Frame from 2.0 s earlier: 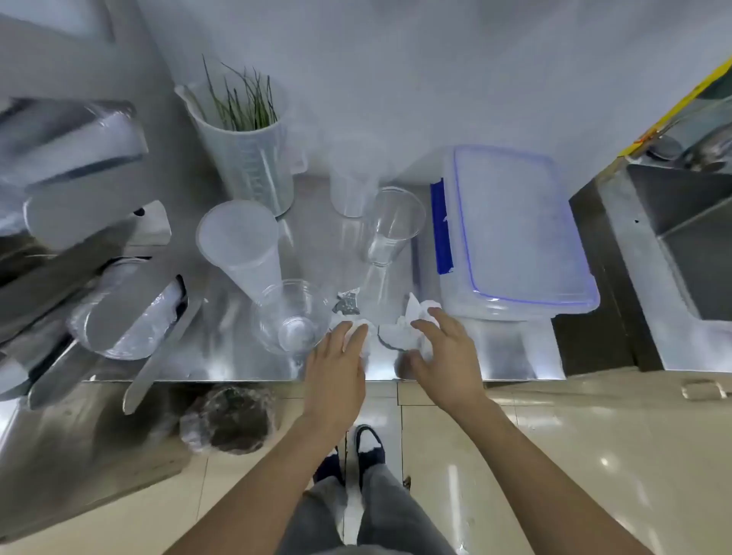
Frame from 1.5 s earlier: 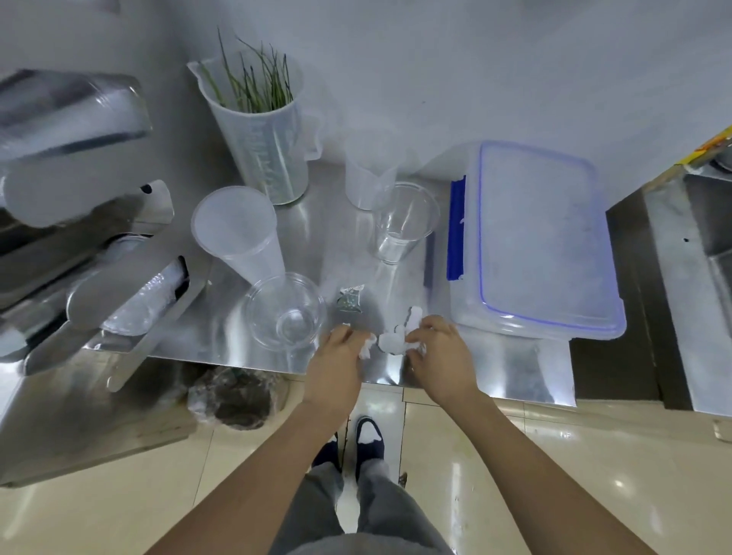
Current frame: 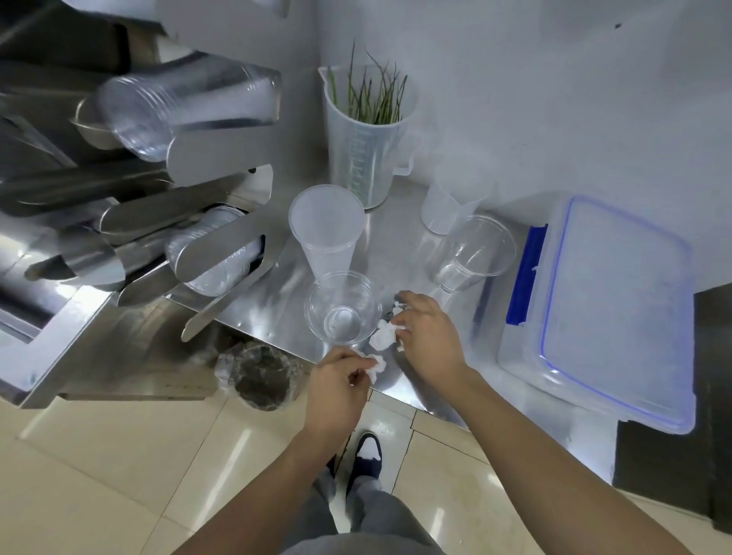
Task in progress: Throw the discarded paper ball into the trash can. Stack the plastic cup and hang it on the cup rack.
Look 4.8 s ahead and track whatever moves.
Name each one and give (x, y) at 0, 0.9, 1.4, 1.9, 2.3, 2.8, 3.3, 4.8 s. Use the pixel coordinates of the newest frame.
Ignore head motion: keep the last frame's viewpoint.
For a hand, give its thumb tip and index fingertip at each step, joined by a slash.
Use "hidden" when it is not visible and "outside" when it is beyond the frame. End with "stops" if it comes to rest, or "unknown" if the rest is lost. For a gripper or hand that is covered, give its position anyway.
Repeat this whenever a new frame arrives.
small crumpled white paper: (375, 366) (328, 396) (228, 429) (169, 434) (203, 412) (254, 387) (245, 385) hidden
larger crumpled white paper: (384, 335) (360, 397) (267, 426) (192, 430) (221, 404) (260, 389) (253, 382) hidden
small green foil wrapper: (397, 308) (378, 369) (285, 389) hidden hidden hidden hidden hidden
left hand: (359, 375)/(375, 362) (325, 413)/(333, 397) (227, 441)/(232, 430) (161, 449)/(167, 436) (197, 423)/(199, 413) (249, 394)/(251, 388) (248, 399)/(249, 395) (312, 360)/(307, 365)
right hand: (410, 337)/(393, 329) (381, 392)/(371, 383) (292, 413)/(278, 405) (222, 416)/(211, 410) (240, 396)/(233, 392) (271, 381)/(267, 379) (273, 387)/(270, 388) (422, 392)/(419, 386)

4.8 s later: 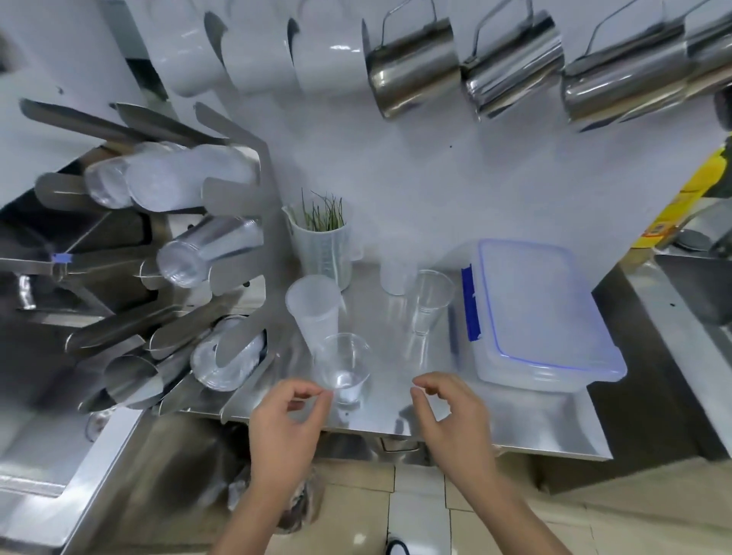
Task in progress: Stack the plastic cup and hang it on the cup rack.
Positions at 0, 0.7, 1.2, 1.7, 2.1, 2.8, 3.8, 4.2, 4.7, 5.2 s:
short clear plastic cup: (343, 367) (350, 374) (356, 371) (378, 367) (384, 356) (377, 351) (374, 375) (365, 390) (365, 379) (369, 403)
tall clear plastic cup: (428, 301) (428, 301) (428, 301) (428, 301) (428, 301) (424, 296) (426, 287) (402, 317) (387, 334) (374, 361)
left hand: (330, 396)/(328, 397) (339, 403)/(314, 351) (345, 392)/(324, 345) (380, 377)/(357, 327) (396, 361)/(371, 316) (396, 349)/(376, 308) (382, 382)/(356, 334) (357, 404)/(337, 347) (366, 391)/(347, 327) (374, 386)/(366, 335)
right hand: (418, 394)/(413, 388) (359, 392)/(365, 353) (355, 384)/(369, 345) (371, 370)/(393, 337) (417, 331)/(413, 313) (409, 302)/(442, 262) (421, 284)/(468, 246) (408, 306)/(448, 272) (392, 328)/(419, 281) (368, 355)/(385, 304)

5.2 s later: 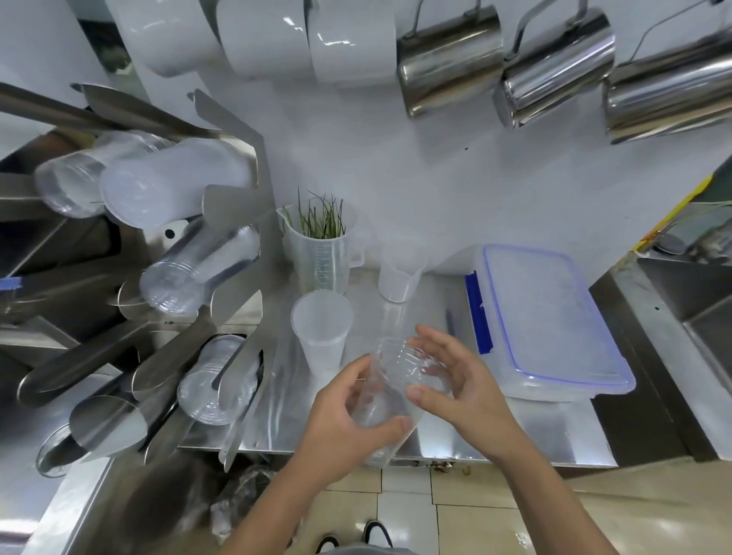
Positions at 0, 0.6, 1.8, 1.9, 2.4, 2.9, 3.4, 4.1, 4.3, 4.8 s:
short clear plastic cup: (382, 426) (383, 422) (201, 478) (183, 460) (144, 430) (147, 429) (152, 408) (170, 370) (164, 364) (149, 359)
tall clear plastic cup: (398, 389) (391, 387) (213, 416) (200, 407) (172, 388) (178, 386) (182, 364) (188, 328) (184, 322) (172, 311)
left hand: (405, 422)/(391, 363) (400, 397)/(382, 349) (199, 432)/(182, 369) (178, 430)/(168, 365) (128, 416)/(137, 347) (120, 416)/(145, 346) (122, 379)/(148, 325) (120, 315)/(173, 318) (120, 304)/(174, 309) (105, 295)/(163, 303)
right hand: (406, 395)/(414, 330) (414, 373)/(408, 322) (214, 407)/(238, 345) (196, 402)/(223, 343) (192, 347)/(180, 320) (188, 291)/(166, 271) (192, 264)/(184, 245) (177, 280)/(184, 248) (152, 302)/(174, 241) (99, 405)/(150, 248)

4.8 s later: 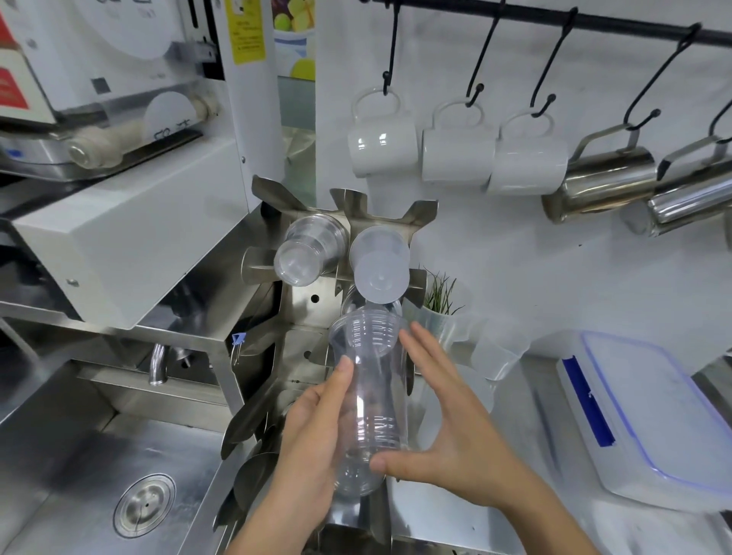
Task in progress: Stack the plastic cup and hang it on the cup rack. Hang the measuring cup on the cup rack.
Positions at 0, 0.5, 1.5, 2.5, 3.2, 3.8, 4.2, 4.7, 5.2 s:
short clear plastic cup: (371, 423) (371, 388) (371, 353) stops
tall clear plastic cup: (371, 378) (370, 356) (371, 339) stops
tall frosted plastic cup: (460, 400) hidden hidden (463, 399) (501, 364) (477, 364) (381, 396) (365, 400) (382, 366)
left hand: (353, 361)/(369, 369) (365, 398)/(354, 362) (355, 372)/(360, 370) (466, 427)/(453, 373) (513, 390)/(484, 332) (488, 406)/(453, 305) (410, 421)/(351, 328) (394, 418)/(335, 333) (409, 369)/(351, 299)
right hand: (366, 467)/(398, 324) (368, 416)/(392, 329) (404, 358)/(402, 362) (476, 423)/(486, 372) (518, 394)/(526, 334) (545, 341)/(514, 291) (453, 335)/(450, 294) (418, 314)/(413, 263) (425, 289)/(421, 232)

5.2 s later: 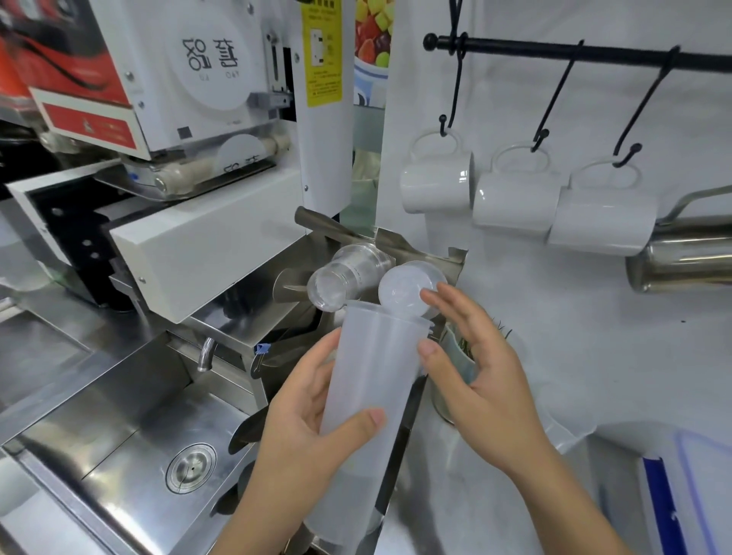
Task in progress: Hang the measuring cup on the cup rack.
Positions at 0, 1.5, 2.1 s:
tall frosted plastic cup: (366, 412) (376, 335) (399, 305)
left hand: (385, 424)/(352, 337) (343, 341)/(351, 301) (364, 309)/(365, 299)
right hand: (423, 344)/(433, 284) (387, 376)/(410, 317) (415, 324)/(419, 340)

